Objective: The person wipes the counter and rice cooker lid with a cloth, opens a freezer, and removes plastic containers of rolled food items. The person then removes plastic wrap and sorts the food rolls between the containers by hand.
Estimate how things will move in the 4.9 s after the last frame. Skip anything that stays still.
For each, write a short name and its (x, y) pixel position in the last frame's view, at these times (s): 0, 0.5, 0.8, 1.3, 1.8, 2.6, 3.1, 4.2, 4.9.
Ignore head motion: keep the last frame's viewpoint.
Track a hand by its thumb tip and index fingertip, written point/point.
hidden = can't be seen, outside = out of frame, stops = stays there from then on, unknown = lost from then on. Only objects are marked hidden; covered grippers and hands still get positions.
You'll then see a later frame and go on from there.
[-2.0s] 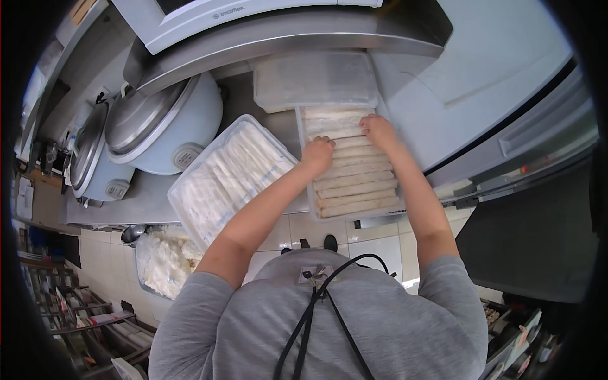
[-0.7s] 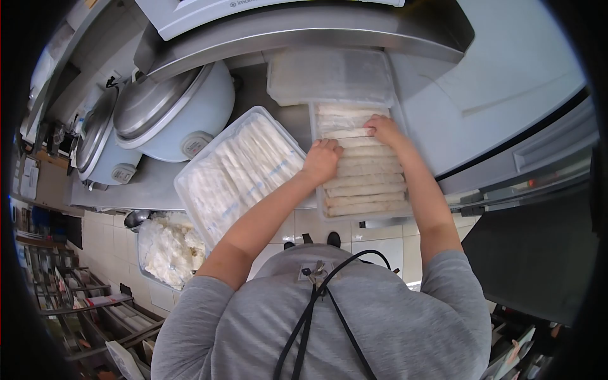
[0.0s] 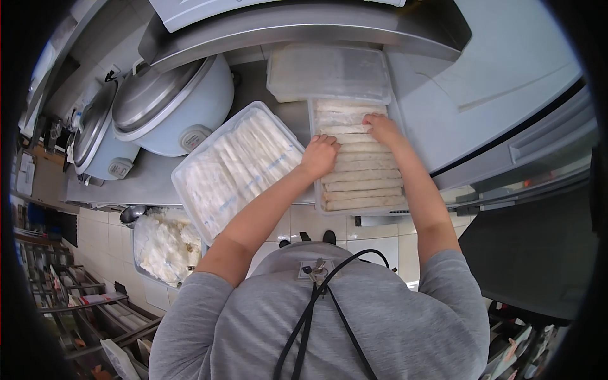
bunch of white food rolls: (360, 152) (360, 152) (360, 152) (360, 152) (360, 152) (356, 155) (356, 149) (250, 143) (250, 143)
left hand: (334, 155)/(336, 151) (334, 152)/(337, 144) (258, 174)/(244, 149) (232, 205)/(212, 177) (243, 180)/(230, 161) (297, 161)/(288, 149) (229, 173)/(223, 167) (349, 198)/(353, 174) (351, 195)/(356, 172)
right hand: (371, 131)/(365, 124) (370, 130)/(366, 123) (370, 131)/(366, 123) (370, 132)/(365, 123) (358, 147)/(356, 134) (349, 172)/(343, 148) (348, 158)/(338, 131) (385, 173)/(386, 164) (384, 150)/(383, 144)

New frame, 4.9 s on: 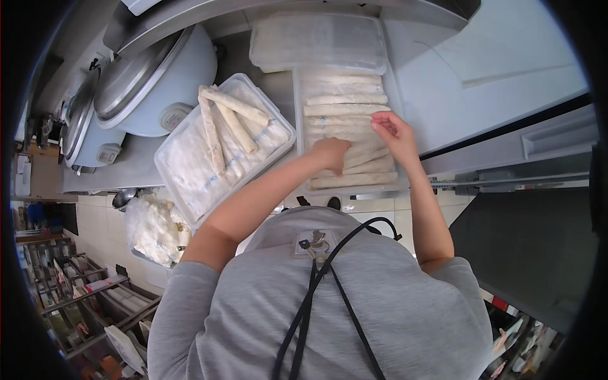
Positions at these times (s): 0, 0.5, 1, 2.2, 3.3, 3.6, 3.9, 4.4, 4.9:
bunch of white food rolls: (353, 158) (348, 146) (348, 135) (185, 167) stops
white food roll: (353, 180) (349, 181) (350, 172) (229, 152) (229, 152) (229, 152) (229, 152) (218, 144) (236, 125)
pair of white food rolls: (347, 104) (347, 104) (347, 104) (349, 105) (344, 122) (360, 119) (361, 119) (369, 119) (368, 127)
left hand: (338, 173)/(345, 147) (337, 160)/(339, 134) (333, 156)/(329, 122) (182, 150)/(172, 145) (210, 147)/(202, 138) (227, 145)/(220, 135) (238, 148)/(229, 134) (249, 142)/(235, 126) (262, 118)/(252, 111)
right hand: (374, 126)/(374, 118) (359, 184)/(359, 175) (365, 174)/(365, 167) (352, 115)/(346, 109) (353, 135)/(350, 118) (357, 118)/(349, 116) (359, 118)/(352, 115) (364, 118)/(362, 114) (362, 127)/(361, 123)

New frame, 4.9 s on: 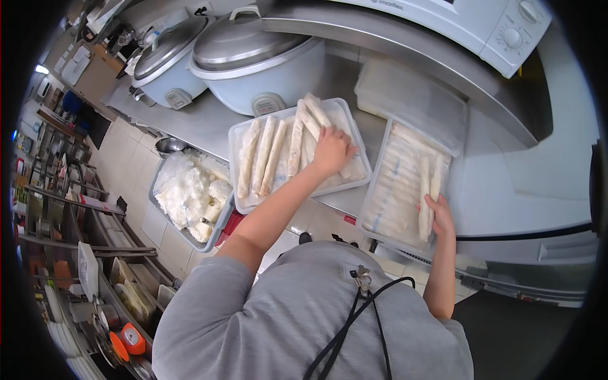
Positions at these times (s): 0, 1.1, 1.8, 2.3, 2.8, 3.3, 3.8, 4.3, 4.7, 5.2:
plastic container of wrapped rolls: (298, 156) (267, 159) stops
white food roll: (325, 143) (290, 148) stops
pair of white food rolls: (429, 197) (335, 141) (348, 154) (364, 149) stops
clear plastic wrap sheet: (405, 188) (405, 188) (405, 188) (405, 188) (411, 192) (411, 200) (427, 197) (399, 139) (335, 83) (334, 91)
left hand: (352, 150)/(345, 139) (203, 169)/(208, 177) (206, 167)/(205, 173) (314, 143)/(307, 129) (403, 167)/(407, 145) (406, 174)/(404, 170) (421, 207)/(436, 179) (388, 129)/(396, 119) (351, 113)/(340, 84) (367, 126)/(366, 109)
right hand: (426, 195)/(425, 191) (327, 146)/(332, 140) (349, 163)/(363, 149) (426, 164)/(432, 153) (441, 164)/(441, 164) (420, 201)/(424, 191) (430, 196)/(433, 191) (436, 186)/(439, 177) (441, 139)/(437, 136) (431, 133)/(432, 129)

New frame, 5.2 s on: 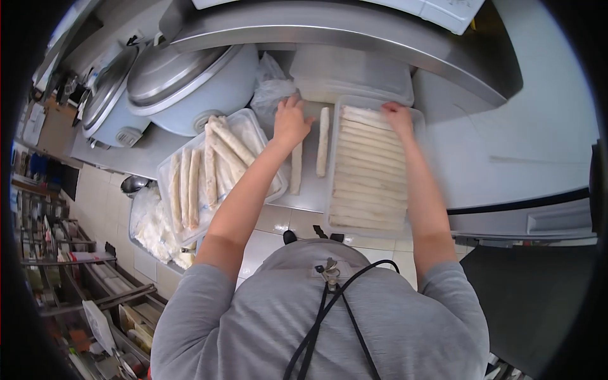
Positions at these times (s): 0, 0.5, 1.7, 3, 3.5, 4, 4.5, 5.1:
clear plastic wrap sheet: (272, 90) (272, 90) (272, 90) (272, 90) (272, 90) (272, 90) (265, 86) (287, 98)
pair of white food rolls: (369, 117) (377, 120) (378, 125) (393, 176) (365, 214) (361, 216) (363, 217) hidden
left hand: (311, 119)/(306, 102) (338, 135)/(341, 115) (336, 134)/(340, 114) (360, 123)/(364, 111) (367, 137)/(368, 131) (311, 119)/(310, 111) (248, 75)/(244, 68) (242, 89)/(240, 87)
right hand: (384, 109)/(385, 104) (380, 126)/(380, 114) (364, 133)/(376, 117) (385, 190)/(390, 172) (358, 223)/(357, 203) (360, 225)/(362, 212) (361, 226)/(360, 212) (357, 63)/(364, 48)

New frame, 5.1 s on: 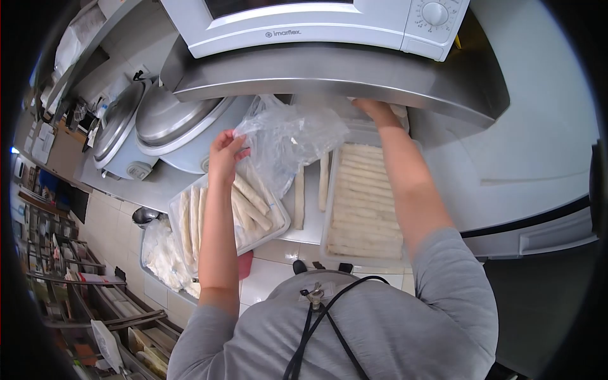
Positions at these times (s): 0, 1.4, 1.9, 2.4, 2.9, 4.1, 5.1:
clear plastic wrap sheet: (287, 138) (413, 174) (407, 153) (374, 219) (383, 210) (385, 197) (375, 204)
left hand: (242, 135)/(240, 133) (395, 187)/(396, 158) (363, 133)/(381, 124) (346, 254)/(351, 249) (354, 252)/(362, 225) (366, 247)/(368, 212) (369, 208)/(362, 168)
right hand: (350, 98)/(356, 82) (439, 197)/(445, 169) (448, 169)/(457, 144) (413, 244)/(410, 243) (412, 169)/(412, 161) (423, 160)/(422, 149) (389, 193)/(396, 168)

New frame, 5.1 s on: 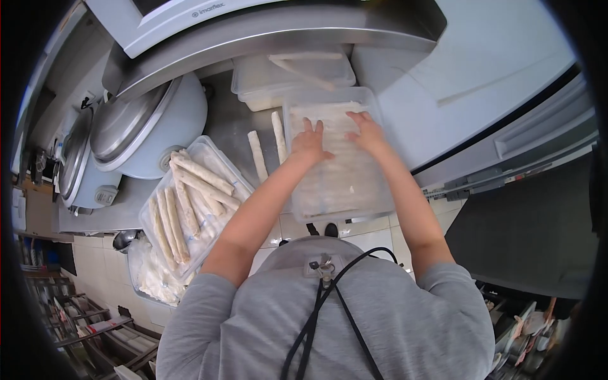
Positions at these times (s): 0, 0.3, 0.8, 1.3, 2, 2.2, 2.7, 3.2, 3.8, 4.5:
pair of white food rolls: (304, 65) (304, 65) (304, 65) (304, 65) (305, 64) (300, 62) (294, 64) hidden hidden (348, 199)
left hand: (332, 161)/(315, 124) (325, 197)/(318, 149) (327, 198)/(324, 163) (329, 202)/(332, 180) (330, 201)/(331, 193) (329, 200)/(332, 191) (331, 205)/(329, 194) (332, 206)/(328, 195) (327, 203)/(324, 197) (314, 200)/(312, 197)
right hand: (348, 141)/(349, 115) (354, 179)/(349, 150) (342, 122)/(345, 106) (349, 163)/(341, 155) (312, 76)/(318, 65) (304, 80)/(306, 67) (306, 74)/(305, 65) (302, 31)/(303, 19) (297, 52)/(298, 38) (360, 202)/(356, 190)

